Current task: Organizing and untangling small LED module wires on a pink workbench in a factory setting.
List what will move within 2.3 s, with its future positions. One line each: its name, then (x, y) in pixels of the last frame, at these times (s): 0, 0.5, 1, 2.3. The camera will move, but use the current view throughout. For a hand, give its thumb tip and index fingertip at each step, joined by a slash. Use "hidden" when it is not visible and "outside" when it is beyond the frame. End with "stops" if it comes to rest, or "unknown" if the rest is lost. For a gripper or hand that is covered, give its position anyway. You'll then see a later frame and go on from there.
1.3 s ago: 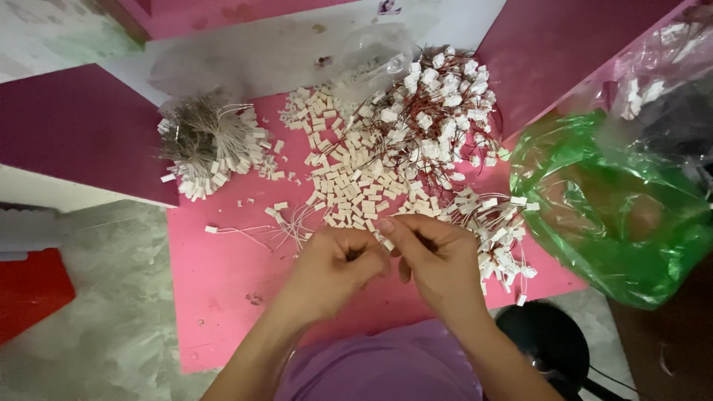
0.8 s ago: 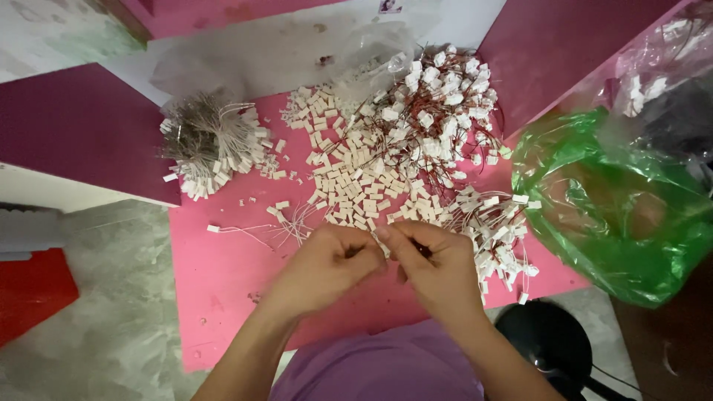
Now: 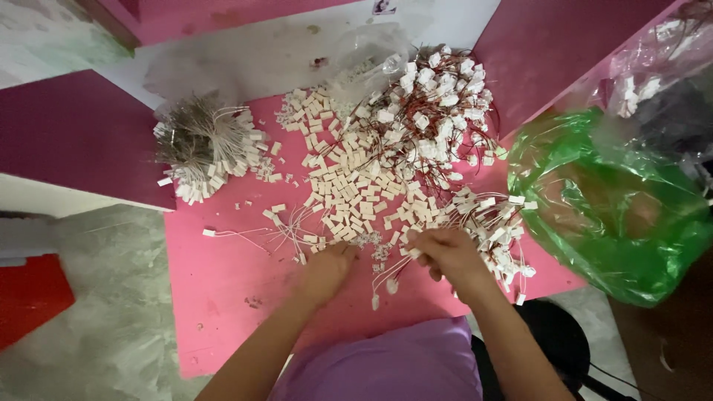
small bunch of white wired LED modules: (397, 268) (376, 273) (393, 246) hidden
left hand: (348, 263)/(351, 253) (381, 244)/(384, 228) (383, 256)/(380, 240) (358, 255)/(358, 239)
right hand: (411, 235)/(413, 254) (395, 240)/(384, 244) (400, 228)/(397, 238) (391, 186)/(395, 183)

